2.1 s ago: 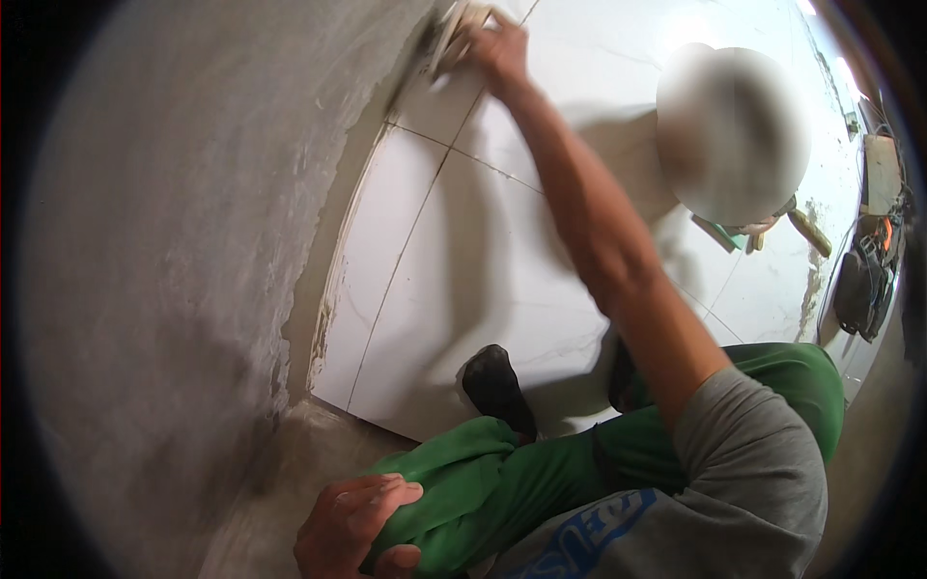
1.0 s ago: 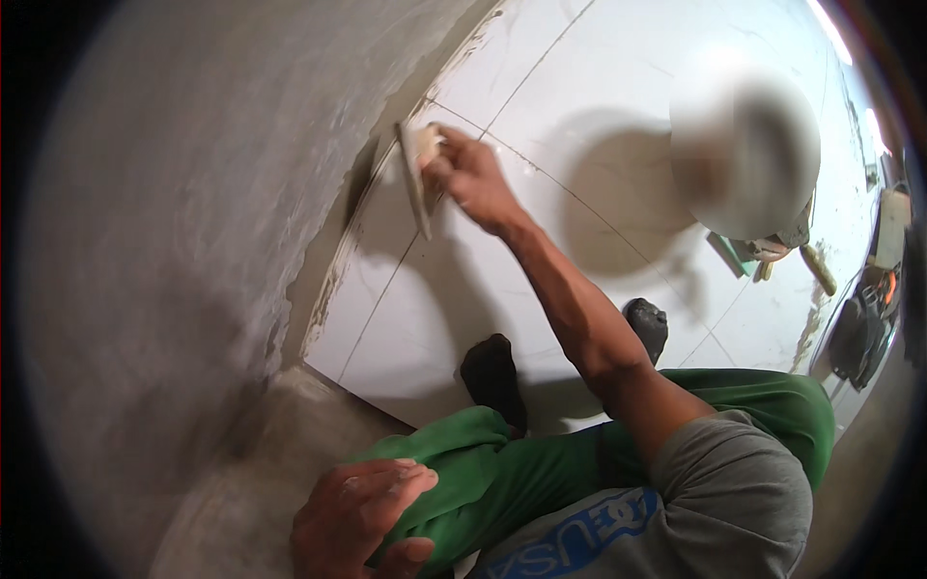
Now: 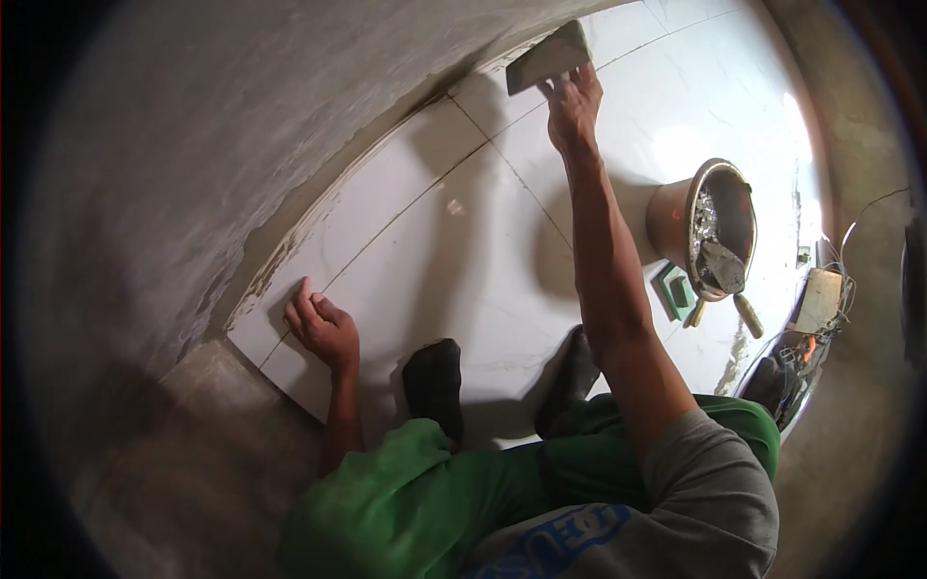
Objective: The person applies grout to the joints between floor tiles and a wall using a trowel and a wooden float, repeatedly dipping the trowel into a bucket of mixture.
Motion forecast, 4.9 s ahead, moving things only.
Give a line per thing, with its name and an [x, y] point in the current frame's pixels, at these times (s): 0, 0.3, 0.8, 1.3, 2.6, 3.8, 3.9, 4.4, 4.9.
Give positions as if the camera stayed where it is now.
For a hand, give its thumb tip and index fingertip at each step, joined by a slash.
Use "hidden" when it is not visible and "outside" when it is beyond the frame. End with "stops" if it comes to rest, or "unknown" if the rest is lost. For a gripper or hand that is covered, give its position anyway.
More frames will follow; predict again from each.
wooden float: [547, 58] [545, 35] [544, 34] [513, 47] [376, 144] [314, 189] [297, 211] [269, 276] [417, 127]
left hand: [315, 298]/[307, 281] [317, 296]/[309, 284] [318, 294]/[311, 285] [319, 292]/[313, 285] [322, 287]/[319, 283] [289, 368]/[279, 363] stops
right hand: [563, 58]/[559, 44] [551, 35]/[555, 28] [549, 36]/[550, 26] [514, 49]/[518, 38] [376, 157]/[375, 144] [322, 210]/[317, 195] [311, 231]/[302, 215] [278, 294]/[269, 277] [417, 130]/[420, 120]

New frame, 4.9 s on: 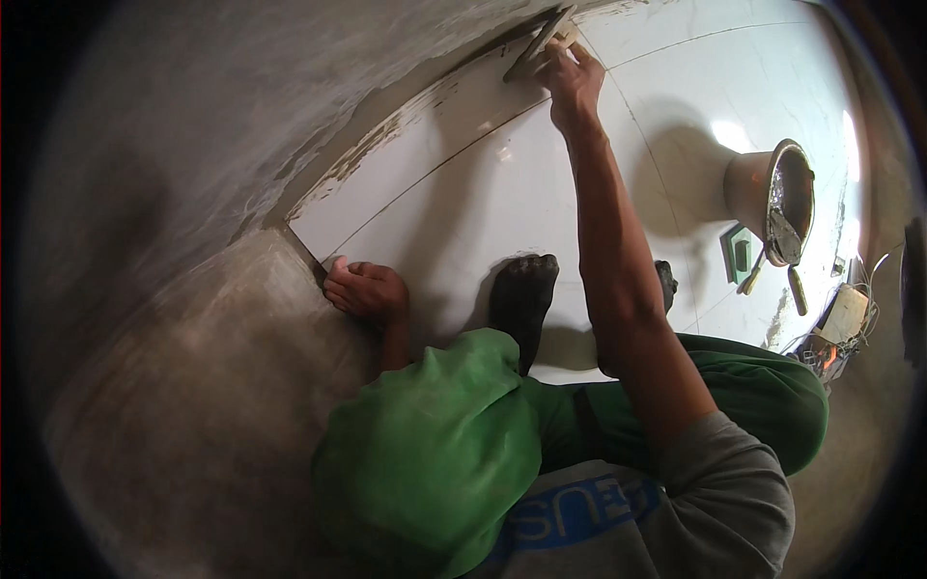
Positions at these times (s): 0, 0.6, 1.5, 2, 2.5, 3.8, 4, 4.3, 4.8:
wooden float: [542, 42] [434, 131] [391, 208] [409, 181] [313, 224] [315, 194] [335, 178] [416, 111] [618, 169]
left hand: [355, 266]/[344, 259] [353, 269]/[343, 264] [360, 268]/[348, 263] [394, 197]/[402, 190] [293, 238]/[294, 224] [290, 206]/[294, 199] [309, 188]/[313, 180] [393, 116]/[398, 111] [605, 147]/[612, 138]
right hand: [546, 43]/[541, 38] [430, 139]/[435, 130] [395, 209]/[403, 198] [429, 216]/[404, 200] [632, 189]/[611, 175] [708, 189]/[699, 180] [707, 190]/[698, 180] [715, 201]/[709, 191] [771, 250]/[768, 239]

